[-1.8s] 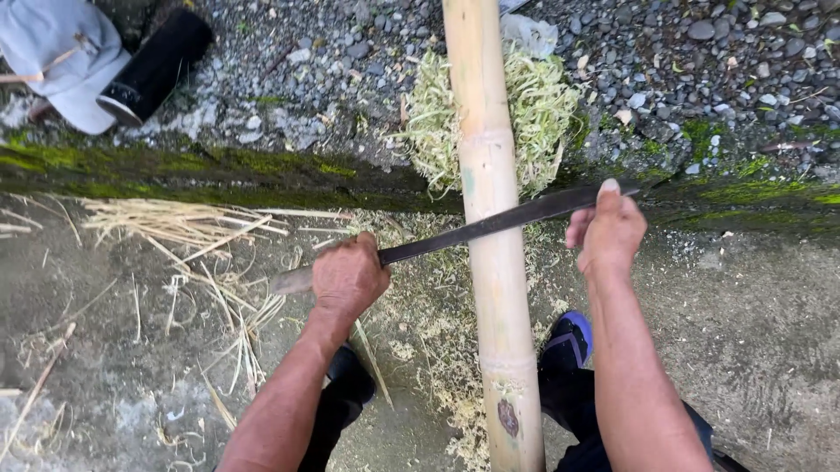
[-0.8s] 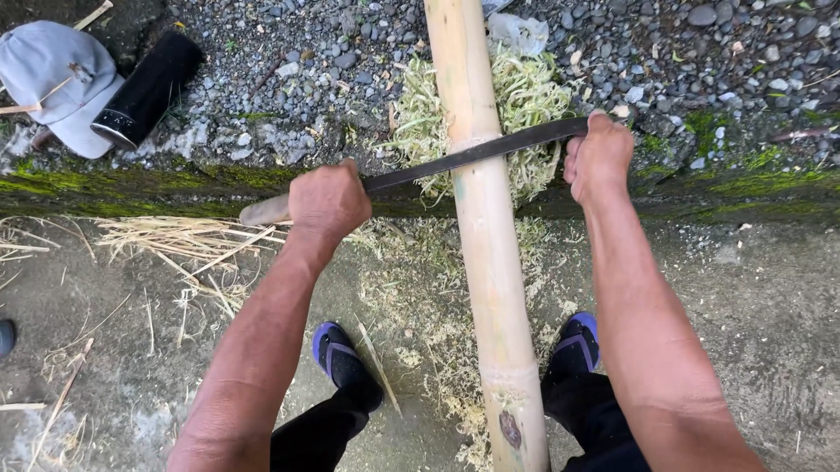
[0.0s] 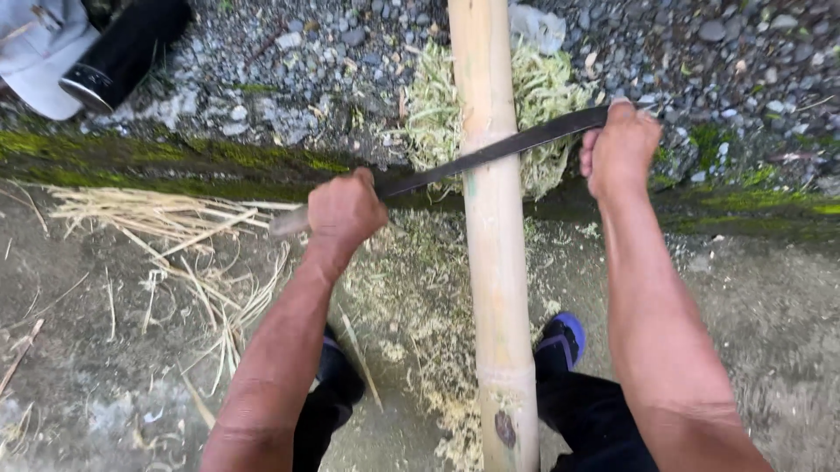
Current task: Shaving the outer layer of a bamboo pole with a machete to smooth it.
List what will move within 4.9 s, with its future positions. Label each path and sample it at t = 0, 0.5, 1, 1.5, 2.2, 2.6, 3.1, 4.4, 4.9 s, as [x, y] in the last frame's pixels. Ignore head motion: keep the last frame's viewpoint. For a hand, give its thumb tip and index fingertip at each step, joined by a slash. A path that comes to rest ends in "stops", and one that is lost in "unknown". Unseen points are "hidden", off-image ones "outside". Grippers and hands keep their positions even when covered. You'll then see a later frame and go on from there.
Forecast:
machete with wooden handle: [457, 165] [462, 165] [453, 203] [468, 255] [468, 178] [456, 237] [418, 251] [414, 195] [430, 180]
left hand: [366, 199]/[366, 206] [376, 198]/[372, 201] [364, 227]/[367, 232] [384, 279]/[379, 276] [385, 228]/[380, 222] [363, 251]/[356, 260] [349, 246]/[331, 254] [352, 183]/[341, 195] [350, 191]/[344, 197]
right hand: [622, 113]/[602, 128] [618, 83]/[601, 101] [612, 134]/[587, 153] [605, 201]/[592, 223] [604, 92]/[588, 118] [608, 197]/[586, 217] [593, 231]/[573, 253] [601, 171]/[579, 180] [597, 131]/[576, 157]

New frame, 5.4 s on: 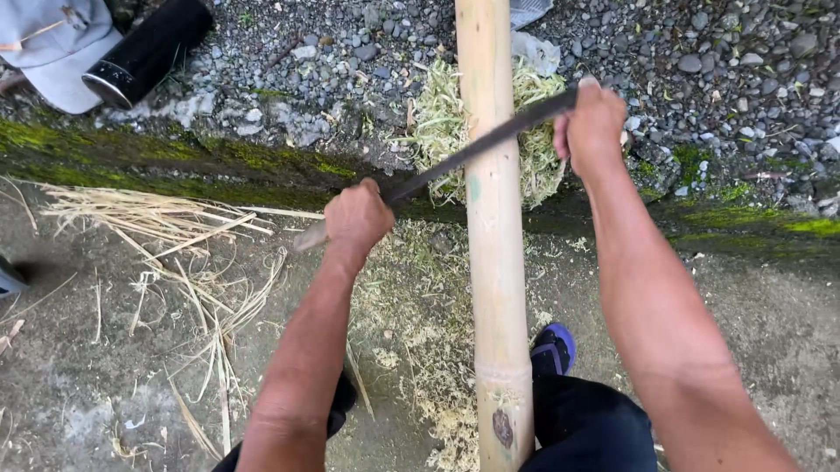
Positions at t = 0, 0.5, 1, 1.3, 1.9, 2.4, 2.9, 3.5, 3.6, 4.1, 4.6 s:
machete with wooden handle: [453, 161] [471, 186] [471, 144] [483, 142] [492, 154] [477, 151] [505, 268] [501, 254] [506, 277] [501, 160] [489, 149]
left hand: [370, 211]/[371, 209] [388, 226]/[391, 225] [390, 196]/[387, 197] [401, 223]/[401, 222] [429, 239]/[425, 228] [441, 245]/[430, 231] [423, 287]/[420, 284] [407, 283]/[412, 283] [414, 290]/[416, 290] [406, 204]/[409, 201] [414, 216]/[414, 204]
right hand: [594, 87]/[569, 111] [610, 95]/[592, 123] [620, 52]/[602, 74] [603, 64]/[585, 99] [580, 48]/[564, 90] [534, 38]/[522, 72] [614, 227]/[598, 282] [616, 198]/[586, 245] [623, 234]/[591, 258] [657, 88]/[622, 124] [603, 58]/[582, 94]

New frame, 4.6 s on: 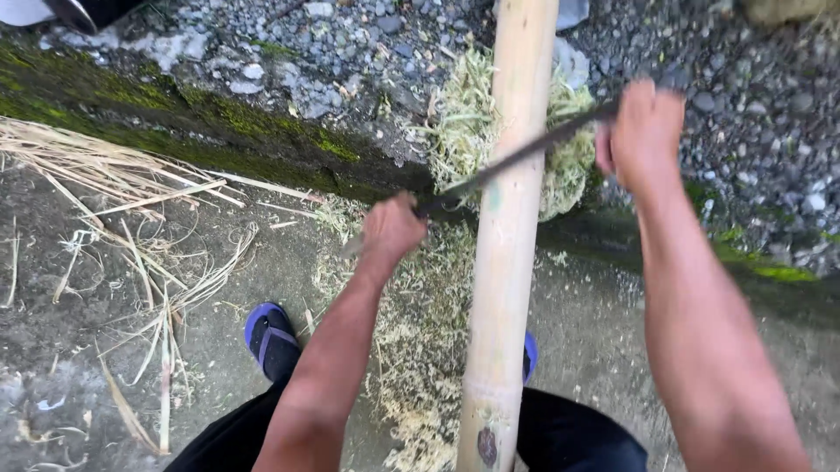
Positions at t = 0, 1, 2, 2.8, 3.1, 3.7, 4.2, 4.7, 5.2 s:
machete with wooden handle: [501, 165] [477, 150] [492, 154] [476, 159] [491, 270] outside outside outside [363, 444]
left hand: [408, 221]/[409, 207] [431, 169]/[403, 185] [437, 182]/[404, 200] [443, 168]/[403, 191] [447, 320]/[428, 348] outside outside outside [365, 469]/outside
right hand: [639, 93]/[612, 127] [576, 133]/[592, 123] [575, 111]/[601, 98] [569, 122]/[583, 115] [630, 272]/[658, 248] [511, 402]/[536, 345] [487, 345]/[470, 293] [481, 237]/[487, 189] [433, 445]/[432, 429]

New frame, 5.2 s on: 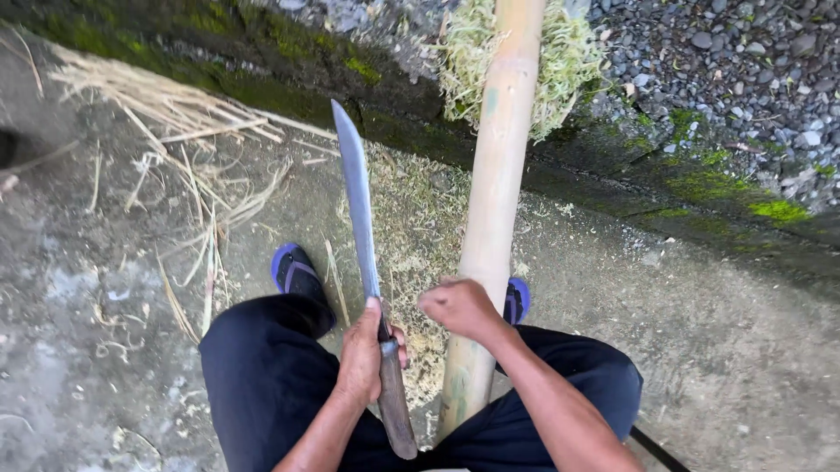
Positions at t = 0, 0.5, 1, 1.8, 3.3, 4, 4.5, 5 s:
machete with wooden handle: [370, 282] [469, 152] [496, 110] [496, 136] [491, 172] [489, 188] [486, 207] [490, 120]
left hand: [371, 299]/[386, 328] [438, 190]/[420, 216] [458, 134]/[442, 152] [450, 157]/[435, 175] [445, 197]/[428, 213] [443, 202]/[429, 219] [439, 223]/[424, 237] [448, 134]/[427, 155]
right hand: [428, 297]/[430, 293] [538, 121]/[546, 56] [582, 96]/[604, 81] [543, 125]/[573, 111] [546, 166]/[578, 147] [534, 177]/[570, 162] [535, 200]/[568, 191] [554, 106]/[585, 98]

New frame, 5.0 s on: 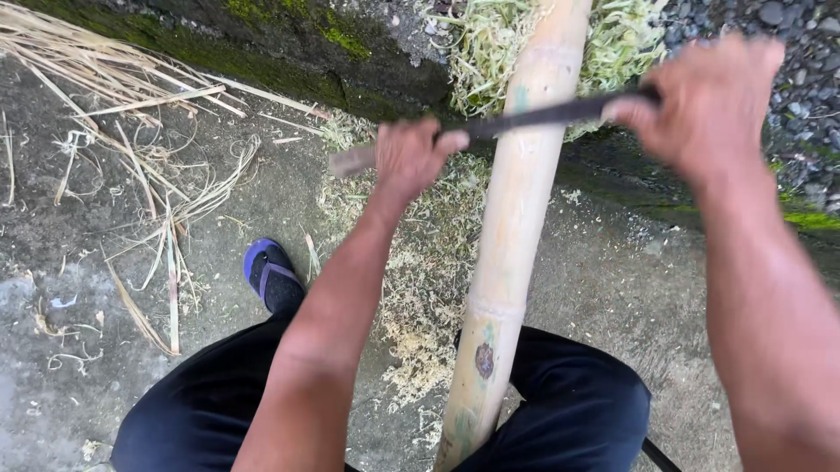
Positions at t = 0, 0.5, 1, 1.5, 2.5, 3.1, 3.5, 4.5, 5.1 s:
machete with wooden handle: [518, 121] [503, 246] [506, 214] [503, 222] [507, 228] [510, 213] [510, 228] [518, 164] [510, 222]
left hand: [462, 135]/[432, 152] [455, 244]/[423, 253] [464, 229]/[429, 230] [472, 239]/[435, 242] [468, 227]/[429, 235] [465, 218]/[437, 223] [459, 221]/[440, 218] [471, 170]/[440, 180] [462, 220]/[434, 224]
right hand: [611, 114]/[652, 105] [578, 245]/[617, 234] [598, 221]/[638, 207] [599, 238]/[638, 226] [593, 248]/[629, 237] [588, 243]/[626, 228] [588, 241]/[623, 221] [600, 169]/[641, 159] [591, 229]/[631, 214]

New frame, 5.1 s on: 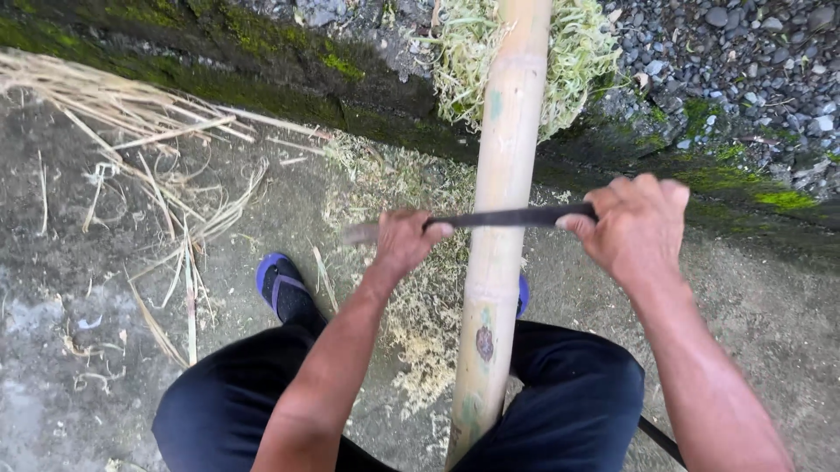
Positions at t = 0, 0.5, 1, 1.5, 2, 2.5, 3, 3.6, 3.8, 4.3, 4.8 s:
machete with wooden handle: [496, 218] [496, 246] [513, 131] [498, 223] [491, 267] [493, 267] [488, 267] [492, 248] [487, 286] [487, 267] [488, 218]
left hand: [454, 220]/[430, 228] [449, 251]/[428, 262] [470, 144]/[440, 152] [447, 226]/[418, 233] [455, 264]/[423, 274] [459, 273]/[425, 267] [455, 274]/[421, 278] [449, 252]/[419, 262] [445, 289]/[417, 283] [443, 268]/[419, 276] [440, 225]/[419, 237]
right hand: [566, 215]/[599, 200] [548, 247]/[578, 230] [594, 134]/[631, 120] [565, 240]/[598, 235] [565, 283]/[590, 268] [568, 282]/[597, 267] [563, 282]/[591, 274] [557, 259]/[587, 250] [551, 302]/[580, 287] [552, 280]/[586, 268] [546, 224]/[580, 212]

